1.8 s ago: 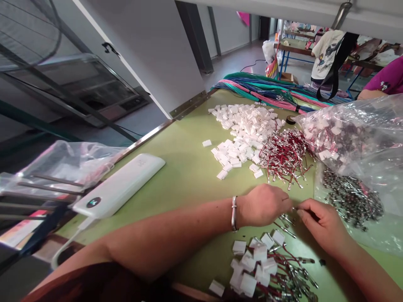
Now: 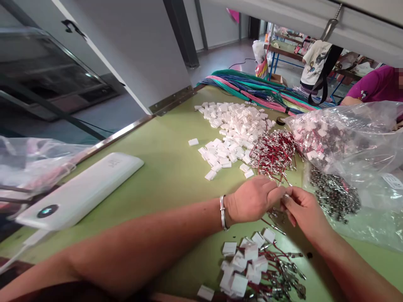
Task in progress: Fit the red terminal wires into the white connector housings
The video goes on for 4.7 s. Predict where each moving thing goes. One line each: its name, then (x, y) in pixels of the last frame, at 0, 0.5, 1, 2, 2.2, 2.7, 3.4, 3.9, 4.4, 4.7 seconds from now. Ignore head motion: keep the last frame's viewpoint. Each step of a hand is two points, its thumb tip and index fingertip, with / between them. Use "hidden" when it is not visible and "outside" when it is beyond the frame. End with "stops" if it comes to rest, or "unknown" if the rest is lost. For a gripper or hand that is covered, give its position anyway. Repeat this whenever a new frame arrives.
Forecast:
left hand: (279, 198)/(285, 196) (277, 180)/(276, 188) (281, 188)/(275, 197) (279, 196)/(274, 202) (276, 202)/(268, 208) (281, 189)/(275, 198) (273, 205)/(271, 207) (281, 204)/(268, 206) (279, 193)/(269, 198) (276, 186)/(271, 194)
right hand: (280, 196)/(280, 207) (319, 179)/(317, 177) (305, 188)/(301, 186) (309, 188)/(303, 188) (318, 185)/(315, 183) (301, 190)/(296, 188) (288, 204)/(283, 211) (289, 179)/(290, 178) (297, 171)/(299, 179) (304, 164)/(308, 176)

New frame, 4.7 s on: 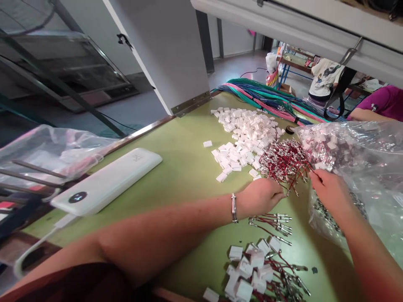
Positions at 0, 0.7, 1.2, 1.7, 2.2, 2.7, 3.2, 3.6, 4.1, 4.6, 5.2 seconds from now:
red terminal wire: hidden hidden hidden hidden hidden hidden hidden hidden hidden (286, 192) (286, 203)
small bunch of red terminal wires: (305, 170) (291, 183) (288, 177) (284, 175) (291, 189) (284, 181) (287, 188) (288, 191) (286, 189) hidden hidden
left hand: (284, 195)/(278, 202) (281, 186)/(284, 188) (285, 181)/(282, 188) (283, 175)/(282, 182) (285, 187)/(285, 192) (284, 182)/(283, 190) (286, 189)/(282, 197) (289, 191)/(274, 201) (288, 192)/(271, 198) (290, 194)/(279, 202) (290, 201)/(282, 209)
right hand: (313, 175)/(316, 187) (297, 181)/(294, 189) (303, 179)/(300, 180) (294, 187)/(292, 186) (296, 189)/(288, 191) (297, 199)/(294, 202) (289, 193)/(288, 193) (318, 200)/(316, 203) (329, 194)/(326, 197) (297, 200)/(292, 200) (291, 206)/(292, 217)

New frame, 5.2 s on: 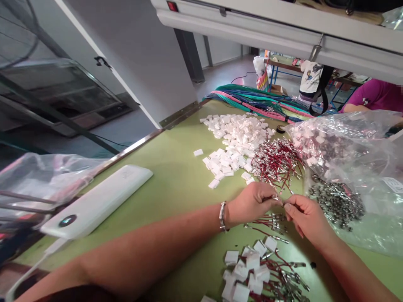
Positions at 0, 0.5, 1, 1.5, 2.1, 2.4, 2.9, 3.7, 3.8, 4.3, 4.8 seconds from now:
red terminal wire: hidden hidden (276, 185) (279, 194) (272, 205) (274, 205) (274, 205) hidden hidden hidden hidden
left hand: (282, 199)/(275, 208) (275, 182)/(276, 187) (279, 188)/(273, 196) (283, 199)/(278, 207) (277, 184)/(275, 194) (279, 188)/(270, 200) (281, 192)/(266, 201) (277, 205)/(278, 211) (278, 204)/(279, 208) (282, 201)/(276, 206) (283, 194)/(279, 204)
right hand: (284, 203)/(286, 214) (299, 199)/(294, 198) (319, 188)/(318, 191) (290, 200)/(286, 202) (286, 207)/(279, 208) (320, 187)/(316, 186) (311, 191)/(311, 191) (286, 208)/(282, 214) (290, 205)/(284, 210) (314, 194)/(308, 193) (304, 192)/(299, 190)

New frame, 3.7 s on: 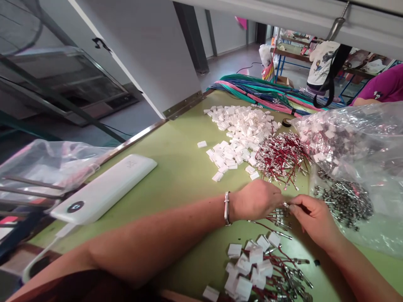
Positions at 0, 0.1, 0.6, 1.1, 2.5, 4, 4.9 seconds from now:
left hand: (282, 201)/(282, 207) (283, 201)/(284, 204) (287, 197)/(281, 202) (288, 191)/(284, 201) (268, 214)/(274, 199) (270, 195)/(270, 193) (271, 201)/(271, 201)
right hand: (291, 204)/(287, 211) (295, 202)/(289, 207) (320, 192)/(313, 190) (310, 190)/(306, 187) (276, 217)/(275, 220) (283, 198)/(279, 200) (283, 202)/(282, 214)

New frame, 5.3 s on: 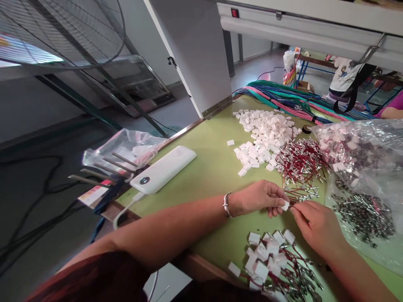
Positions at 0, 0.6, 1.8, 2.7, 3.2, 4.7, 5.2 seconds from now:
white connector housing: (285, 206) (283, 211) (270, 225) stops
white connector housing: hidden hidden hidden (278, 189) (281, 193) (281, 209) (261, 230)
red terminal wire: (291, 207) (288, 216) hidden hidden hidden hidden hidden
red terminal wire: hidden hidden hidden (289, 199) (290, 202) (289, 213) hidden
left hand: (290, 206)/(288, 205) (289, 212)/(287, 211) (270, 171)/(271, 172) (282, 185)/(283, 185) (284, 189)/(290, 189) (287, 213)/(287, 211) (249, 171)/(239, 171)
right hand: (293, 208)/(294, 216) (288, 216)/(289, 226) (288, 201)/(289, 205) (293, 204)/(293, 210) (292, 206)/(293, 212) (289, 215)/(290, 227) (285, 225)/(287, 233)

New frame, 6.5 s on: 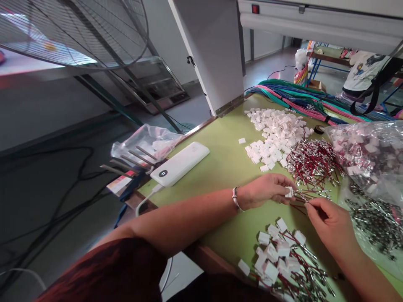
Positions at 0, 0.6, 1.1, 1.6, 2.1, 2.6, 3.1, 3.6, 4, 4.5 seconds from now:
white connector housing: (289, 192) (293, 197) (296, 206) (293, 211) (285, 227) stops
white connector housing: (264, 169) (264, 169) (264, 169) (264, 169) (274, 174) (285, 180) (291, 194) (293, 207) (293, 213) (286, 216)
red terminal wire: (303, 199) (301, 204) (301, 208) (299, 213) hidden hidden hidden hidden hidden hidden
red terminal wire: hidden hidden hidden hidden (295, 204) (301, 200) (301, 202) (299, 209) (299, 212) (293, 219)
left hand: (294, 194)/(299, 192) (296, 197)/(298, 196) (301, 205)/(295, 205) (302, 214)/(296, 214) (268, 167)/(262, 168) (287, 183)/(289, 184) (295, 192)/(294, 194) (298, 210)/(295, 207) (295, 215)/(296, 214) (264, 145)/(267, 142)
right hand: (308, 204)/(307, 210) (306, 207)/(303, 212) (306, 210)/(305, 223) (302, 216)/(301, 226) (299, 209)/(296, 211) (308, 203)/(306, 204) (308, 206)/(303, 206) (303, 210)/(300, 216) (300, 216)/(299, 222) (294, 223)/(293, 234)

